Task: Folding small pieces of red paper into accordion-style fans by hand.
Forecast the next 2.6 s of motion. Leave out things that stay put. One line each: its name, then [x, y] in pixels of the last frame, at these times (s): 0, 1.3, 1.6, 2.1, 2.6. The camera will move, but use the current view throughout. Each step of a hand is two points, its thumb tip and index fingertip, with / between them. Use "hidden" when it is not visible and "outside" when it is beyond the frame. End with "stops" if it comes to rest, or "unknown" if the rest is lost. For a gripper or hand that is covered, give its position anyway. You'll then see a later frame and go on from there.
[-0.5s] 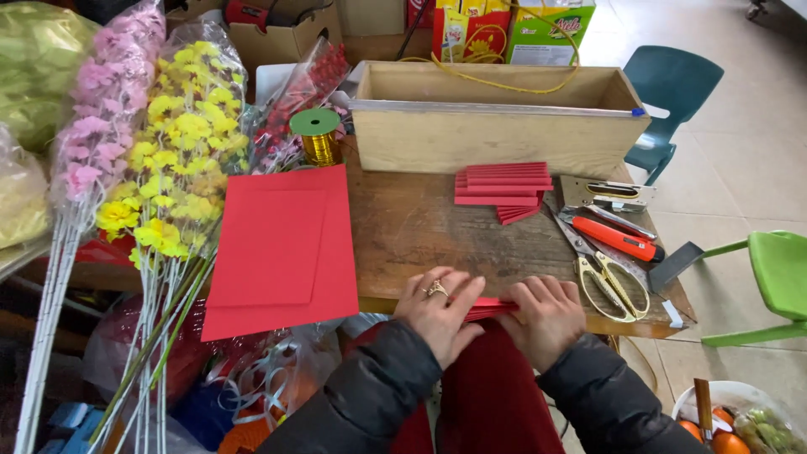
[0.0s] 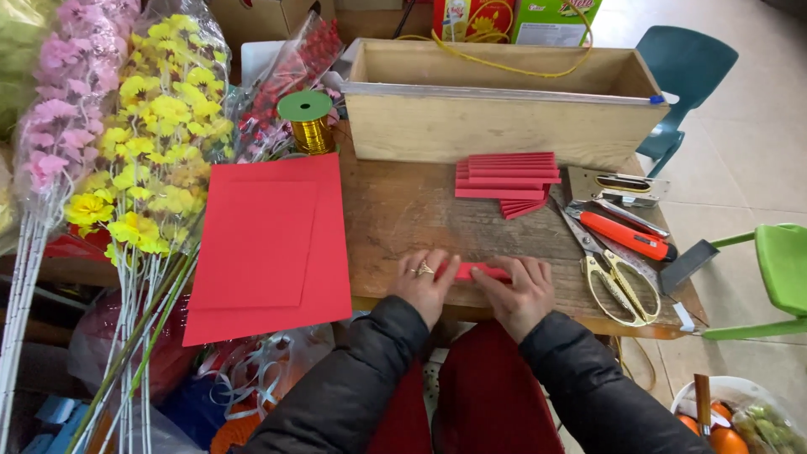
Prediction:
folded red paper strip: [473, 271] [462, 282] [459, 281] [463, 281] [471, 280]
left hand: [454, 277]/[458, 269] [454, 284]/[448, 278] [454, 285]/[447, 282] [452, 284]/[447, 283] [510, 316]/[495, 275]
right hand: [479, 283]/[476, 279] [476, 280]/[480, 274] [469, 290]/[470, 280] [469, 300]/[469, 276] [512, 299]/[508, 275]

